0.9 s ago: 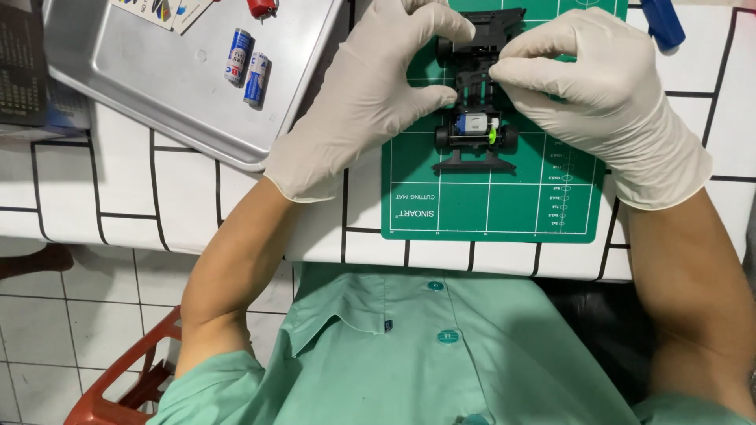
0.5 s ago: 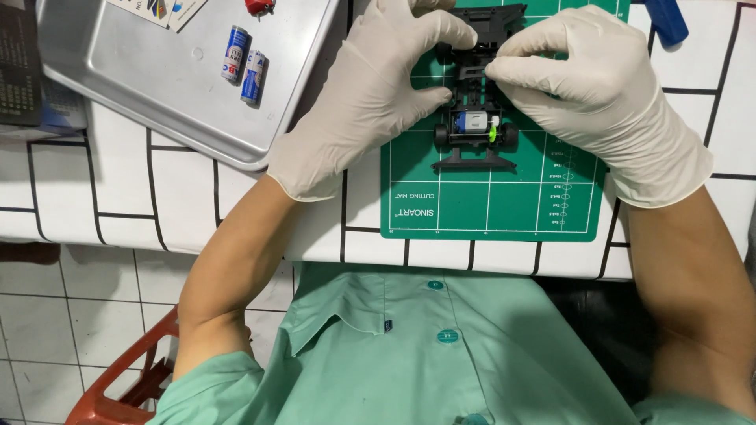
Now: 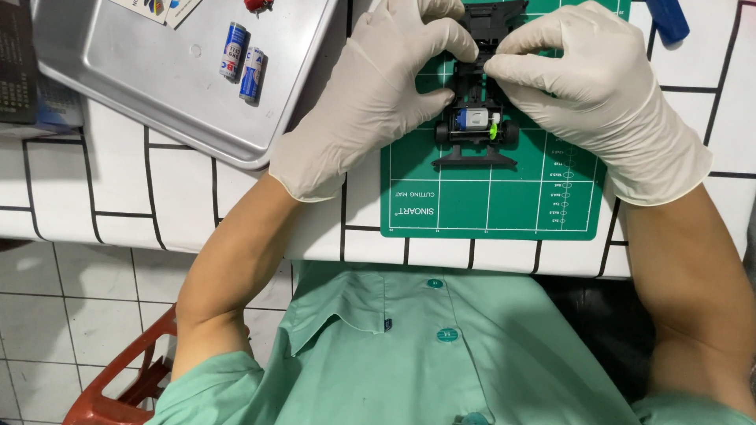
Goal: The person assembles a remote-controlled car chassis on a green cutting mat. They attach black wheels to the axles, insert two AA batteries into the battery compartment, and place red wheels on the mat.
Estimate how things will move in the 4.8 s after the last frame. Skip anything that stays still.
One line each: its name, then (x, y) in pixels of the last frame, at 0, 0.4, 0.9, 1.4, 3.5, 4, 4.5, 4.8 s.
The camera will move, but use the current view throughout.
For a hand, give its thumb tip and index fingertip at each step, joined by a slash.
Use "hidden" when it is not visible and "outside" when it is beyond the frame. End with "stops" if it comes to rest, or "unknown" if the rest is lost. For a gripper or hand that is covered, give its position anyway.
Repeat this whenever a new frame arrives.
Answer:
small metal screw: hidden hidden (482, 68) (487, 65) hidden hidden (533, 16) (536, 20)
right hand: (494, 55)/(488, 67) (492, 58)/(491, 71) (495, 60)/(494, 71) (514, 47)/(497, 65) (582, 17)/(537, 26) (580, 19)/(535, 27) (594, 9)/(550, 15) (594, 11)/(552, 17)

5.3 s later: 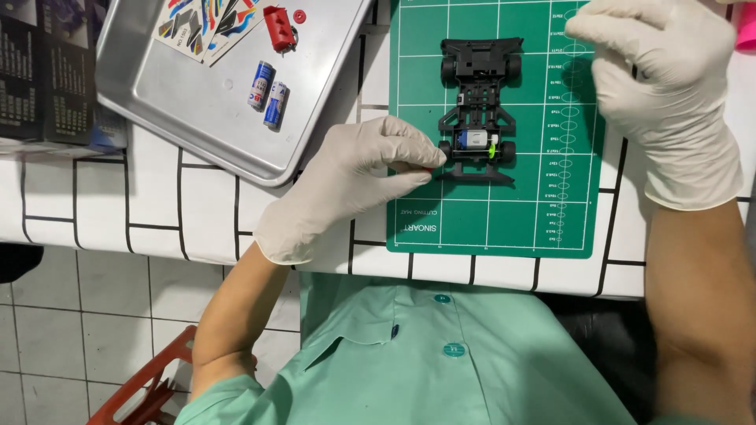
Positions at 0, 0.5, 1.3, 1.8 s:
left hand: (430, 179)/(440, 164) (438, 188)/(450, 165) (436, 190)/(446, 171) outside/(138, 63)
right hand: (614, 22)/(575, 25) (640, 20)/outside (668, 25)/(647, 5) (621, 15)/outside

